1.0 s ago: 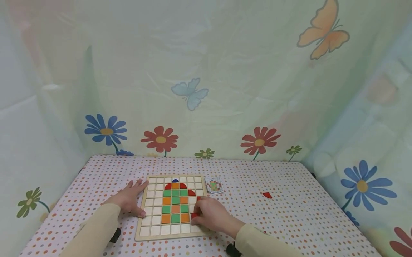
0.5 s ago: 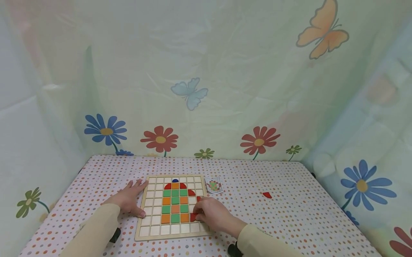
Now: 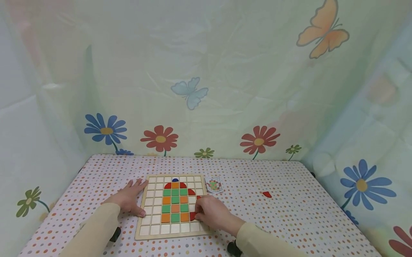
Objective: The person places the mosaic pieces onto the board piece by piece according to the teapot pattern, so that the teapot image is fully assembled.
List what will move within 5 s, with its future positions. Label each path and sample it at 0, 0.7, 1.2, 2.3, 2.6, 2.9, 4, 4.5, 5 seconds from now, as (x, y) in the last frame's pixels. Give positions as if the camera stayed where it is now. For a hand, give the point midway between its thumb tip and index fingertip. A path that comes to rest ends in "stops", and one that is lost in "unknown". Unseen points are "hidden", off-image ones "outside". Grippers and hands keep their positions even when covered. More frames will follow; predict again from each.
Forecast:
red quarter-circle mosaic piece: hidden hidden (251, 247) (244, 239) (241, 235) (242, 237) (213, 215) (184, 203) (161, 199)
right hand: (205, 217) (215, 215) (246, 220) (253, 242) (250, 239) (252, 242) (222, 220) (193, 207) (171, 203)

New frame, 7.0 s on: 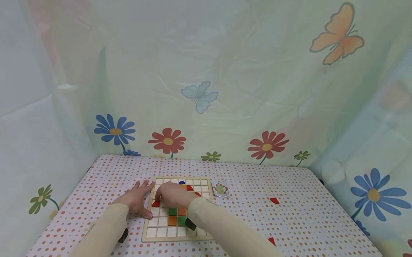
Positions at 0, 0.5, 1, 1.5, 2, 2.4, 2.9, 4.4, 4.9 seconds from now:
red quarter-circle mosaic piece: (272, 241) (272, 241) (272, 241) (272, 241) (272, 241) (270, 242) (266, 239) (239, 222) (197, 205)
right hand: (168, 203) (169, 204) (195, 202) (243, 209) (270, 226) (279, 240) (276, 242) (247, 225) (206, 208)

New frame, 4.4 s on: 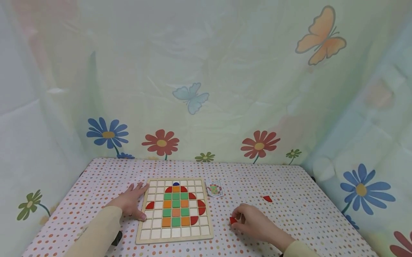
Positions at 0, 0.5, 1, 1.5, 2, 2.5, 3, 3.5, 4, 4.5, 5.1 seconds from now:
red quarter-circle mosaic piece: (233, 221) (191, 205) (166, 203) (159, 204) stops
right hand: (240, 223) (200, 208) (174, 205) (169, 208) (168, 208) (173, 204) (177, 201) (224, 191) (272, 191) (277, 199) (275, 201)

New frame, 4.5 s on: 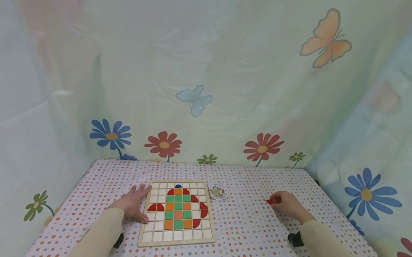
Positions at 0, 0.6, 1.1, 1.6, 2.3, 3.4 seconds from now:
red quarter-circle mosaic piece: (270, 202) (267, 204) (246, 202) (203, 206) (163, 213) hidden
right hand: (281, 203) (278, 205) (256, 204) (212, 209) (174, 216) unknown

